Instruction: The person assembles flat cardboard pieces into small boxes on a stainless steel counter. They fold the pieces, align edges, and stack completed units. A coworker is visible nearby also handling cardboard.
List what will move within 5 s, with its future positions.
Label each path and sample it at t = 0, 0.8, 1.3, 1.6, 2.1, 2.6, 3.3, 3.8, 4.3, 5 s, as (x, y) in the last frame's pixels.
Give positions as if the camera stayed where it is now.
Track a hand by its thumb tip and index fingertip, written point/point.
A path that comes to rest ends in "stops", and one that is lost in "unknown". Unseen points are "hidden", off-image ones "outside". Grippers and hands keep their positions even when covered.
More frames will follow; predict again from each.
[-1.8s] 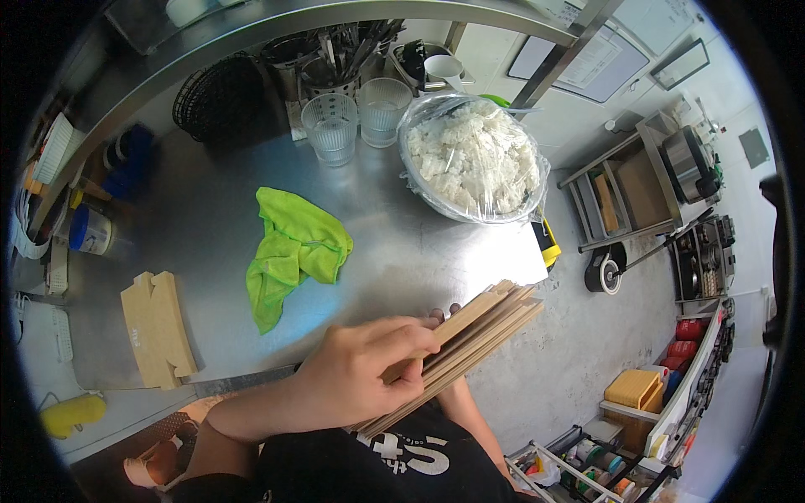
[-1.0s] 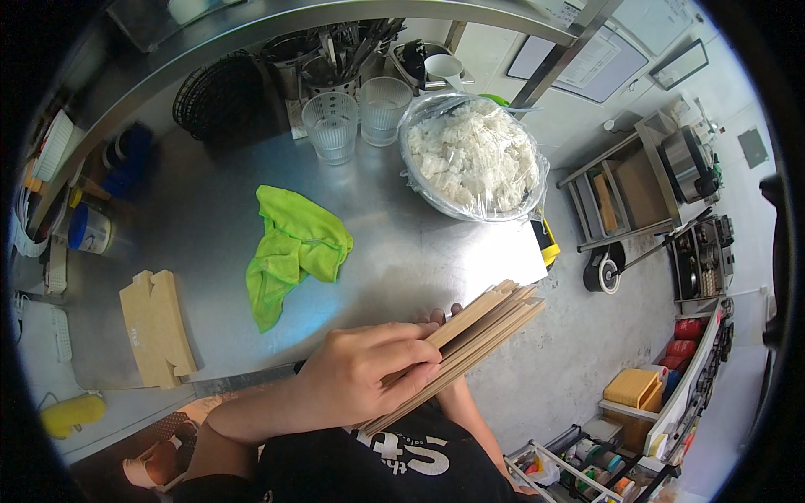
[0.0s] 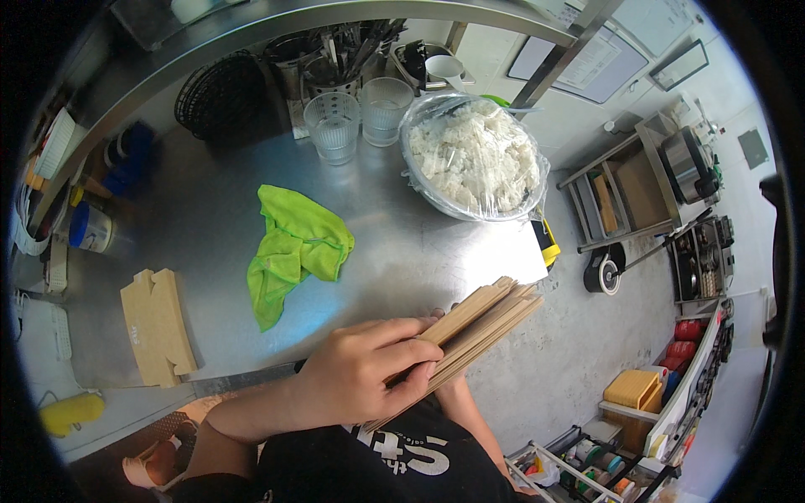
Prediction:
left hand: (426, 367)/(436, 354) (427, 368)/(433, 353) (425, 370)/(429, 354) (426, 368)/(436, 350) (425, 367)/(434, 349) (418, 360)/(424, 347) (418, 357)/(420, 343) (417, 362)/(426, 347) (417, 366)/(423, 349) (412, 367)/(420, 352)

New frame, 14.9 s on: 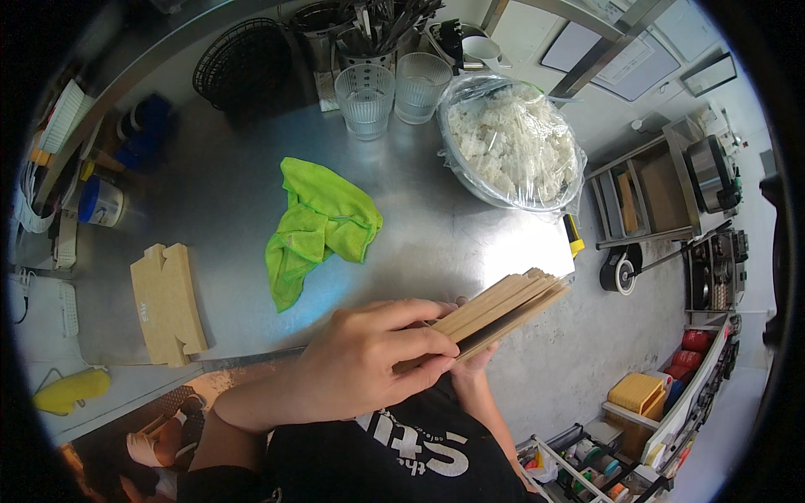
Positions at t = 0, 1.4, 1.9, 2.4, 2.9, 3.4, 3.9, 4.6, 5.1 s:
thick stack of flat cardboard box blanks: (474, 322) (472, 322) (466, 322) (468, 322) (468, 322) (468, 335) (467, 331) (473, 333) (454, 309)
left hand: (445, 366)/(447, 350) (436, 380)/(445, 358) (433, 385)/(433, 364) (435, 380)/(437, 362) (431, 380)/(437, 361) (426, 376)/(435, 359) (430, 375)/(439, 361) (442, 378)/(449, 357) (422, 331)/(424, 313)

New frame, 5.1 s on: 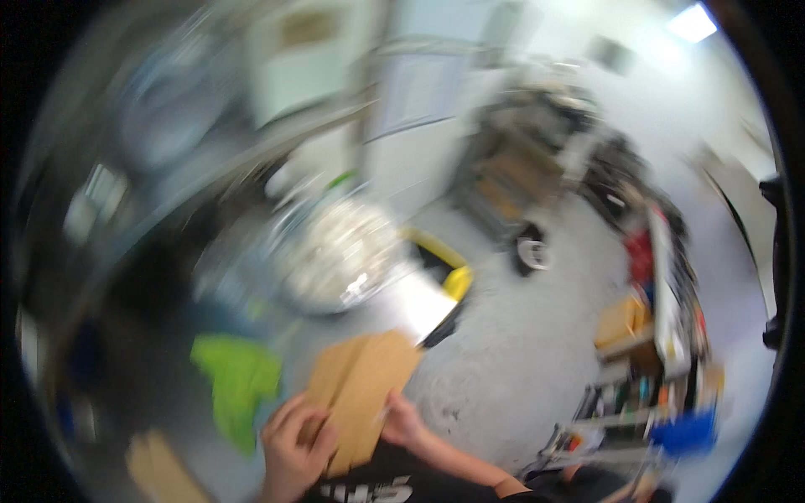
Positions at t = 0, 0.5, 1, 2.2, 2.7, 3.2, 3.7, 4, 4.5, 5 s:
thick stack of flat cardboard box blanks: (356, 396) (452, 457) (548, 428) (564, 439) (534, 366) (312, 387) (259, 415) (228, 432) (244, 457) outside
left hand: (326, 425)/(319, 414) (437, 430)/(436, 409) (548, 426)/(554, 438) (574, 455)/(560, 457) (519, 395)/(514, 431) (299, 415)/(251, 433) (256, 466)/(225, 448) (192, 474)/(157, 472) (197, 492)/(177, 464) outside/(421, 488)
right hand: (387, 388)/(363, 380) (464, 468)/(485, 457) (575, 490)/(585, 477) (557, 392)/(537, 415) (498, 347)/(488, 339) (322, 362)/(310, 340) (307, 403)/(296, 364) (242, 423)/(246, 401) (272, 475)/(283, 450) outside

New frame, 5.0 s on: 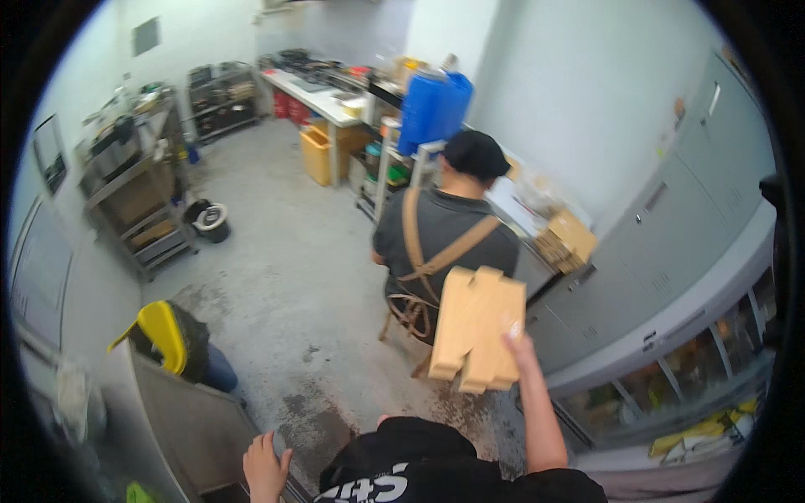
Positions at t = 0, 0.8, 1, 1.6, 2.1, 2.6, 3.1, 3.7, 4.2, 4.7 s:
thick stack of flat cardboard box blanks: (478, 327) (498, 278) (482, 285) (497, 251) (513, 240) (489, 207) (478, 214) (492, 208) stops
clear plastic bag of cardboard pieces: (541, 192) (541, 192) (541, 192) (541, 192) (541, 192) (541, 192) (534, 196) (584, 154) (562, 218) (498, 352)
left hand: (289, 454)/(268, 433) (453, 280)/(457, 272) (465, 273)/(470, 266) (512, 247)/(489, 240) (508, 232)/(478, 246) (480, 210)/(471, 212) (468, 223)/(454, 227) (502, 212)/(482, 216) (509, 244)/(523, 252) (447, 372)/(453, 351)
right hand: (499, 335)/(499, 329) (513, 275)/(504, 281) (496, 283)/(488, 288) (496, 264)/(485, 273) (529, 234)/(523, 236) (530, 209)/(535, 184) (538, 195)/(535, 193) (609, 145)/(605, 141) (566, 261)/(561, 247) (546, 371)/(534, 374)

